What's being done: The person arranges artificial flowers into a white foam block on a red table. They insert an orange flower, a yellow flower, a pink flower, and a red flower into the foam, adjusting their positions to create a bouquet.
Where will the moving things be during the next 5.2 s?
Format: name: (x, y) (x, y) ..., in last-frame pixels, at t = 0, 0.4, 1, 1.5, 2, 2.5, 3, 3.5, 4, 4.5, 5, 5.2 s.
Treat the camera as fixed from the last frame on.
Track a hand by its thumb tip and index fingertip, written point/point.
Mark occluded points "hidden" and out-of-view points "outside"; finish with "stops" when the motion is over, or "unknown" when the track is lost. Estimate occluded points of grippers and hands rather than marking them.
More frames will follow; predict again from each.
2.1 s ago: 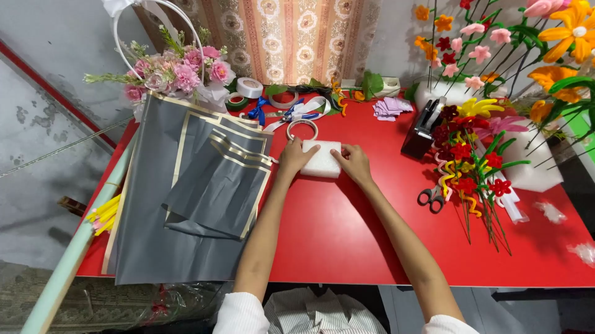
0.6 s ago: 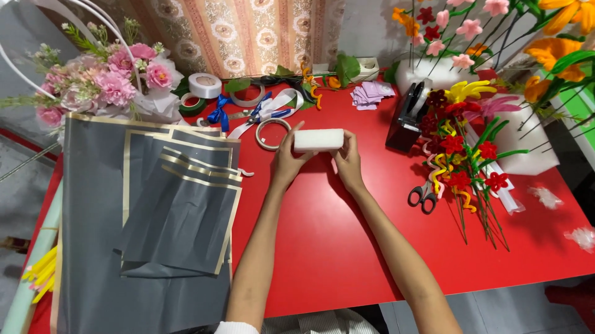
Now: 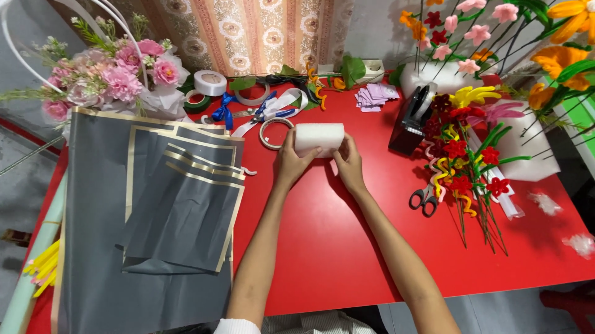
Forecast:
orange pipe-cleaner flower with white center and green leaves: (580, 17) (580, 17) (580, 17) (580, 17) (580, 17) (580, 17) (580, 17) (580, 17) (580, 17) (580, 17) outside outside
right hand: (332, 150)/(336, 129) (335, 151)/(337, 128) (335, 151)/(335, 129) (335, 153)/(334, 129) (337, 152)/(336, 130) (338, 148)/(336, 131) (338, 148)/(336, 130) (381, 126)/(379, 108) (498, 61)/(495, 73) (474, 73)/(472, 69) (473, 68)/(468, 74) (478, 62)/(472, 69)

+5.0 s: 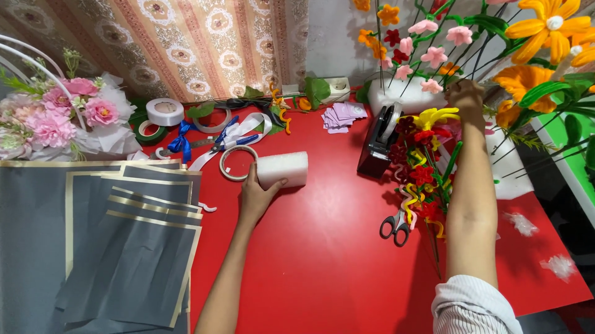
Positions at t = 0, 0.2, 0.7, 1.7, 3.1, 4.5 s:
orange pipe-cleaner flower with white center and green leaves: (553, 26) (549, 17) (569, 17) (556, 23) outside outside
right hand: (450, 83)/(446, 89) (454, 78)/(449, 84) (470, 71)/(459, 82) (454, 80)/(446, 87) (452, 79)/(461, 70) (457, 78)/(465, 66)

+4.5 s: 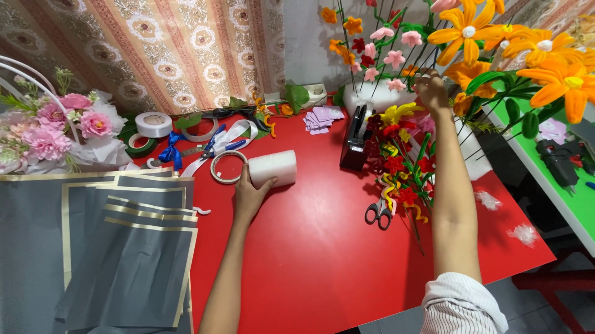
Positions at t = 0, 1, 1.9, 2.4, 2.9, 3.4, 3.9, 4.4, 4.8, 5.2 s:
orange pipe-cleaner flower with white center and green leaves: (468, 34) (474, 37) (469, 20) (467, 17) outside outside (485, 16) (482, 11) (510, 1) (520, 22)
right hand: (417, 80)/(423, 69) (410, 84)/(410, 83) (410, 78)/(406, 84) (410, 81)/(410, 87) (417, 76)/(413, 82) (417, 84)/(411, 90) (420, 96)/(424, 103) (423, 85)/(422, 89) (439, 83)/(438, 91) (418, 98)/(414, 104)

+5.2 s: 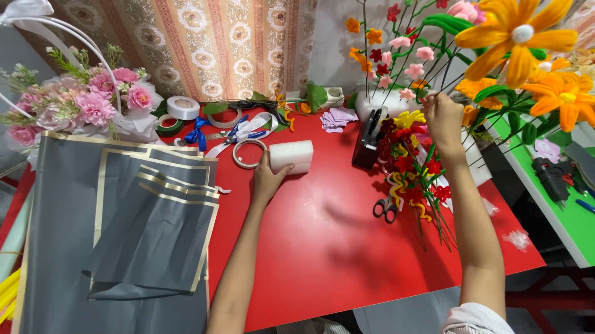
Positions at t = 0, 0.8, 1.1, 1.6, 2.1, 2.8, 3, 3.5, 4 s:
orange pipe-cleaner flower with white center and green leaves: (521, 39) (350, 37) (316, 41) (322, 45) (309, 43) (288, 52) (315, 51) (312, 48) (317, 49)
right hand: (429, 98)/(425, 104) (296, 132)/(293, 138) (298, 136)/(296, 140) (296, 137)/(295, 142) (294, 137)/(294, 144) (294, 142)/(293, 146) (295, 142)/(293, 145) (295, 144)/(292, 142) (293, 139)/(298, 140)

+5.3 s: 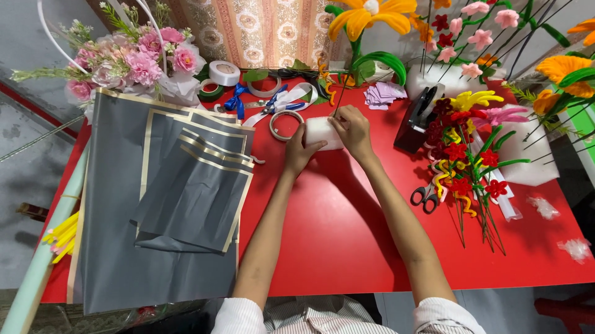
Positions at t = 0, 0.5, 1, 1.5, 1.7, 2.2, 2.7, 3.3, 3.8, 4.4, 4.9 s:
white foam block: (324, 134) (322, 135) (322, 132) (321, 132) (322, 133) (324, 131) (321, 130) (324, 133) (327, 133) (323, 132) (312, 160)
orange pipe-cleaner flower with white center and green leaves: (370, 15) (380, 12) (364, 20) (378, 22) (370, 19) (377, 20) (369, 18) (365, 18) (364, 16) (374, 44) (368, 72)
left hand: (329, 141)/(312, 124) (330, 142)/(311, 126) (329, 142)/(311, 123) (329, 141)/(311, 124) (330, 142)/(310, 123) (330, 141)/(310, 122) (331, 141)/(312, 122) (331, 141)/(311, 122) (329, 143)/(311, 123) (317, 137)/(303, 113) (332, 123)/(310, 98)
right hand: (329, 119)/(338, 121) (333, 115)/(337, 116) (331, 117)/(336, 122) (333, 118)/(336, 121) (332, 115)/(337, 115) (334, 113)/(334, 117) (336, 113)/(330, 118) (342, 106)/(344, 96) (374, 54)/(356, 59) (376, 74)/(364, 72) (366, 104)/(354, 102)

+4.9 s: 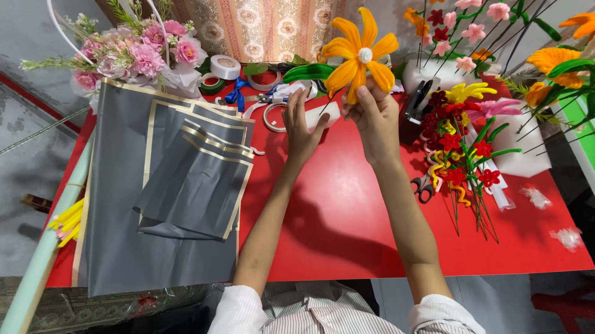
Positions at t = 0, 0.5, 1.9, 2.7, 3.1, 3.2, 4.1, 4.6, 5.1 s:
orange pipe-cleaner flower with white center and green leaves: (363, 58) (368, 94) (365, 95) (361, 100) (362, 99) (364, 97) (354, 102) (350, 87) (335, 40)
left hand: (330, 113)/(308, 88) (339, 117)/(346, 108) (334, 114)/(342, 107) (335, 116)/(341, 110) (334, 117)/(341, 110) (335, 116)/(342, 110) (334, 117)/(337, 113) (327, 112)/(333, 102) (328, 81)/(334, 67)
right hand: (361, 89)/(349, 89) (372, 119)/(360, 120) (379, 133)/(349, 125) (358, 129)/(346, 126) (359, 129)/(347, 125) (358, 130)/(345, 123) (353, 136)/(339, 133) (365, 126)/(348, 122) (320, 130)/(342, 101)

